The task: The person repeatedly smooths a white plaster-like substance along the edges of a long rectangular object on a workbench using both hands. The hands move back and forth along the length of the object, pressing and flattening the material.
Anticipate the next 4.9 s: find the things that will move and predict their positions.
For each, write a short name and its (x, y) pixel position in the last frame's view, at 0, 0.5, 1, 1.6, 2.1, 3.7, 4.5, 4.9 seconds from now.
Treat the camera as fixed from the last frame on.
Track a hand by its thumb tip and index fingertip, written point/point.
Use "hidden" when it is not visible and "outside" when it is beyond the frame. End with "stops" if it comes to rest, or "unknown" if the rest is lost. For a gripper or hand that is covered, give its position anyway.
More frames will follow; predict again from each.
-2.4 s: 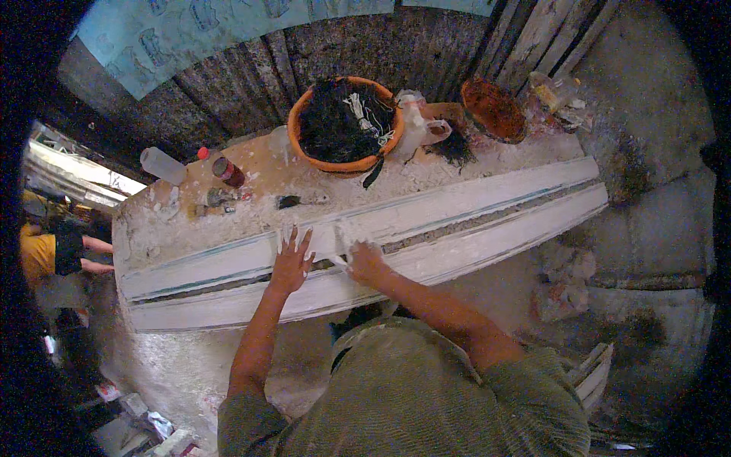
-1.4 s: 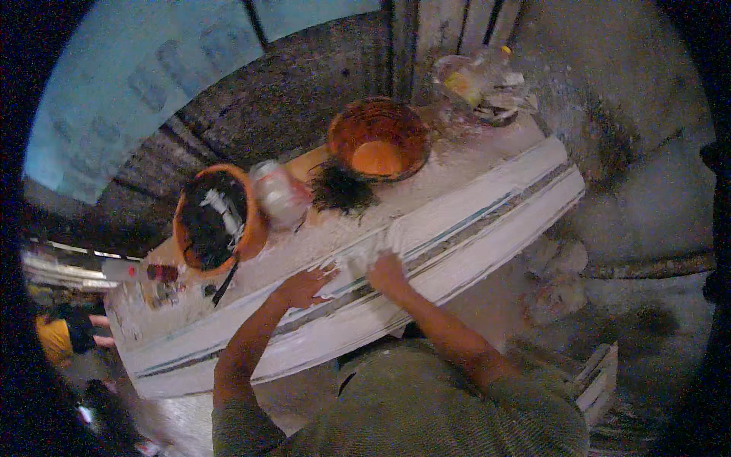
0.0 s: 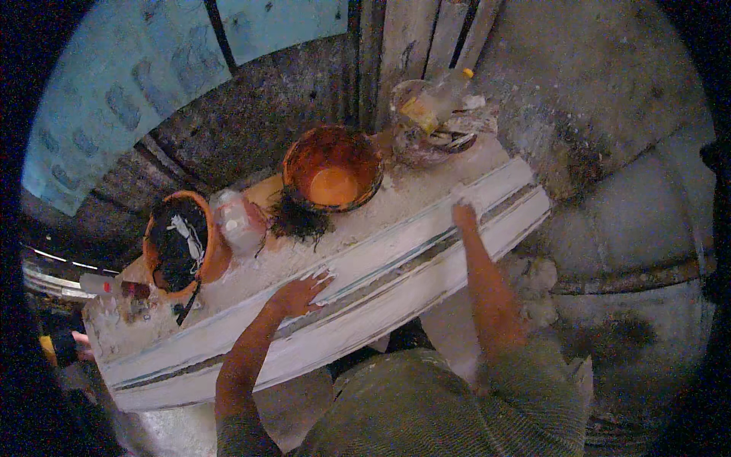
left hand: (322, 307)/(332, 276) (427, 248)/(430, 220) (503, 211)/(499, 192) (400, 290)/(407, 260) (340, 313)/(341, 281) (303, 325)/(285, 301) (293, 327)/(279, 305) (318, 314)/(306, 289)
right hand: (444, 215)/(448, 217) (476, 196)/(481, 196) (489, 207)/(493, 202) (447, 255)/(451, 243) (383, 286)/(389, 269) (441, 240)/(446, 235) (361, 264)/(372, 258) (467, 207)/(469, 208)

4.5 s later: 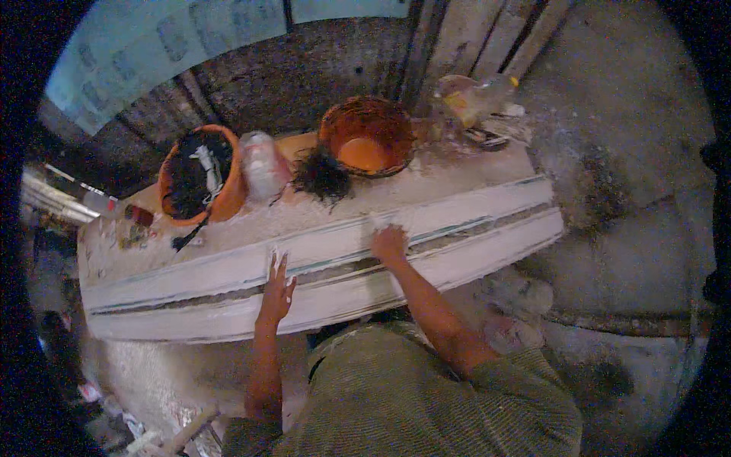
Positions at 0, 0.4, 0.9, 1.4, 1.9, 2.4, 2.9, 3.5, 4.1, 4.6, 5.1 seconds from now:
left hand: (295, 279)/(286, 254) (324, 270)/(318, 242) (367, 263)/(362, 235) (345, 273)/(354, 252) (435, 241)/(446, 226) (514, 212)/(522, 200) (534, 206)/(536, 194) (444, 236)/(441, 215) (392, 256)/(382, 237) (403, 290)/(388, 273) (425, 301)/(404, 290)
right hand: (374, 232)/(386, 229) (485, 202)/(487, 203) (483, 204)/(489, 207) (436, 246)/(443, 231) (463, 219)/(466, 216) (532, 199)/(533, 200) (537, 200)/(542, 203) (514, 203)/(522, 200) (454, 215)/(457, 212) (513, 212)/(515, 210) (438, 267)/(430, 246)

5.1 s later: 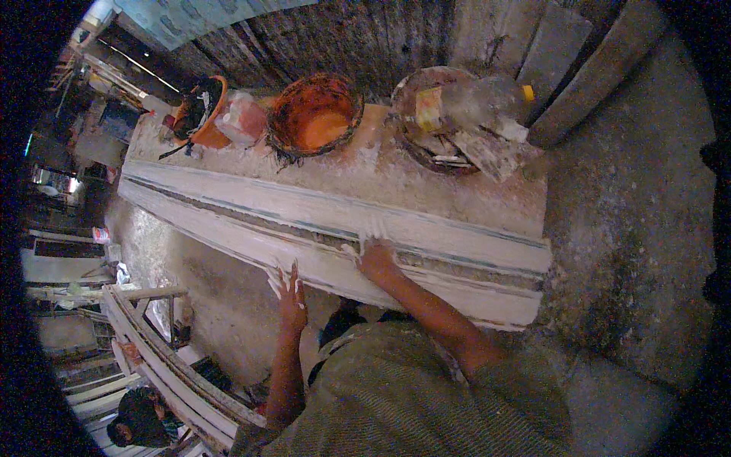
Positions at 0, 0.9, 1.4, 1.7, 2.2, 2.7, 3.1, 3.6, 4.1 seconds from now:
left hand: (299, 283)/(294, 264) (250, 235)/(251, 217) (224, 234)/(227, 218) (232, 227)/(235, 210) unknown
right hand: (355, 267)/(365, 245) (370, 240)/(383, 235) (399, 238)/(416, 234) (278, 229)/(293, 212) (389, 214)/(402, 217) (527, 246)/(536, 247) (446, 274)/(457, 255) (371, 232)/(371, 220) (244, 205)/(258, 188)

